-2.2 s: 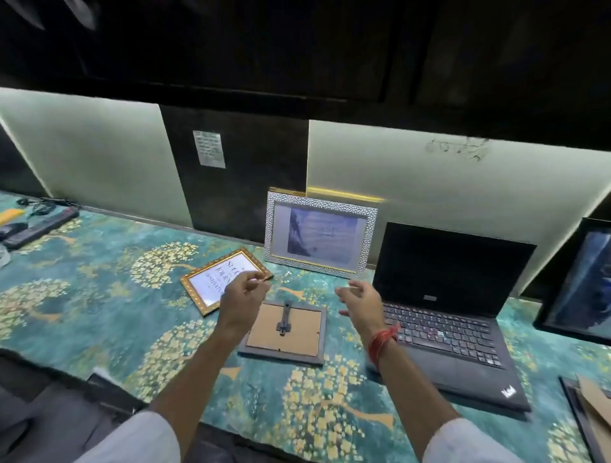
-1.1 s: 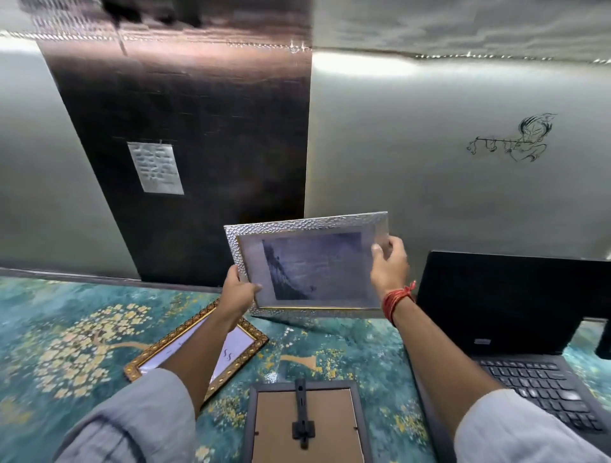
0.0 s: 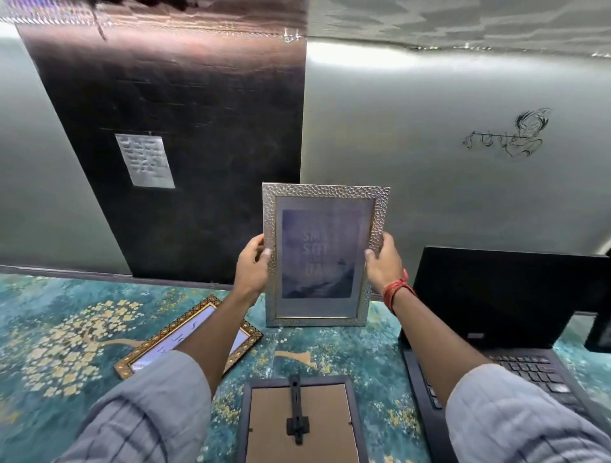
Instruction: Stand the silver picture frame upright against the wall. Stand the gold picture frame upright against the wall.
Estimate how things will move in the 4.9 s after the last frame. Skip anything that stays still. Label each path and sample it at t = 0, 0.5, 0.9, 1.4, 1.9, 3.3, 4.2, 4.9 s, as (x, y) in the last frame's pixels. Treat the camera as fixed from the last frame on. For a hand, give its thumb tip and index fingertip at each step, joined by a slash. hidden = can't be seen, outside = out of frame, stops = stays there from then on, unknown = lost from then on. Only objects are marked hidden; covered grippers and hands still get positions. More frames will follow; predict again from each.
silver textured picture frame: (322, 254) (338, 255) (341, 255) (343, 253) stops
gold "Success" picture frame: (186, 342) (186, 342) (186, 342) (186, 342) (186, 342) (193, 367) (198, 301) (236, 267)
left hand: (268, 250)/(272, 236) (285, 250)/(289, 233) (288, 248)/(291, 234) (285, 239)/(274, 231) (189, 336)/(184, 328) (146, 381)/(135, 369) (152, 308)/(157, 296) (198, 270)/(204, 261)
right hand: (369, 251)/(382, 234) (394, 250)/(394, 237) (400, 253)/(399, 238) (381, 246)/(403, 225) (272, 327)/(266, 312) (206, 349)/(236, 341) (236, 298)/(236, 283) (259, 261)/(267, 247)

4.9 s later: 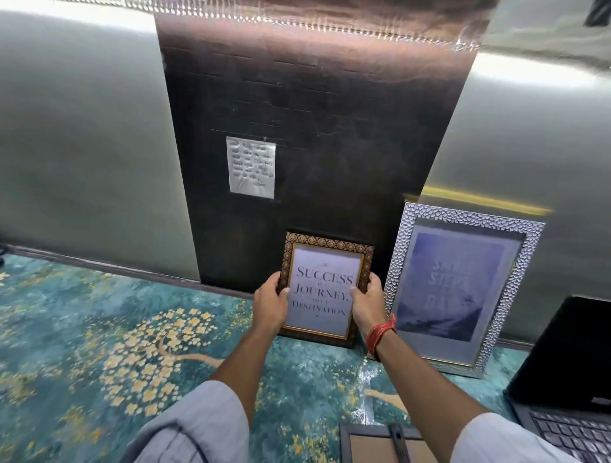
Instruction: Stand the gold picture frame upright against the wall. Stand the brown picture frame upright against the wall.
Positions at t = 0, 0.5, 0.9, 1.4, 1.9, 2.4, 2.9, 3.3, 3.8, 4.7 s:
brown "Great Things" picture frame: (387, 447) (387, 447) (387, 447) outside outside outside (401, 461) (382, 432) (375, 432) (368, 421)
left hand: (285, 288)/(290, 279) (297, 304)/(274, 291) outside/(337, 435) outside/(349, 452) outside/(356, 454) outside outside/(421, 462) (407, 455)/(397, 449) (366, 393)/(381, 428) (338, 367)/(333, 349)
right hand: (355, 287)/(361, 271) (337, 316)/(352, 306) outside outside (410, 460)/(419, 450) outside (407, 409)/(400, 415) (435, 398)/(430, 367) (431, 400)/(441, 358) (473, 395)/(483, 371)

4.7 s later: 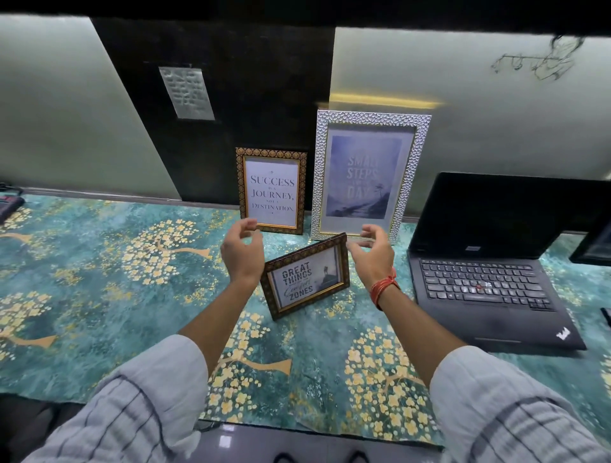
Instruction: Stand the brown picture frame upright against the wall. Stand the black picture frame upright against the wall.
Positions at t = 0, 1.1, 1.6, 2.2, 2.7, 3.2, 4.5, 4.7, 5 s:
black picture frame with car photo: (594, 248) (594, 248) (594, 248) outside outside outside outside outside outside
left hand: (258, 232)/(257, 223) outside outside outside outside outside outside/(589, 246) outside outside
right hand: (348, 241)/(361, 228) outside outside outside outside outside outside outside outside

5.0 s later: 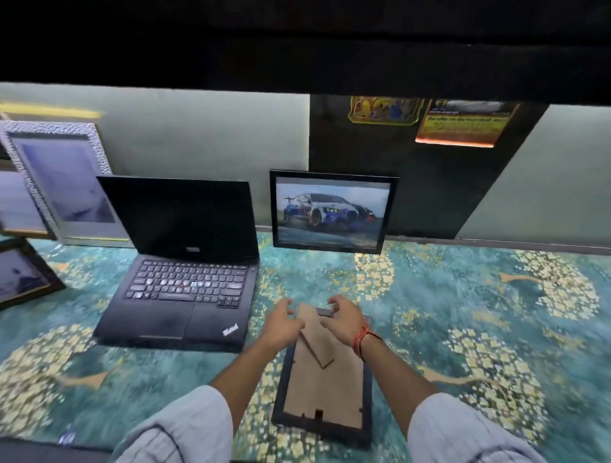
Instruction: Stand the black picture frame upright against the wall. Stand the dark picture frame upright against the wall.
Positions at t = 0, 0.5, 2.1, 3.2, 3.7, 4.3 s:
dark "Stay Focused" picture frame: (327, 374) (327, 375) (330, 302) (343, 292) stops
left hand: (304, 324)/(294, 304) (323, 381)/(310, 332) (299, 275)/(280, 272) (314, 277)/(310, 272) (317, 277)/(313, 276) (308, 262)/(297, 255)
right hand: (319, 322)/(326, 307) (317, 332)/(318, 324) (352, 300)/(344, 305) (362, 276)/(352, 283) (366, 277)/(354, 284) (412, 264)/(414, 260)

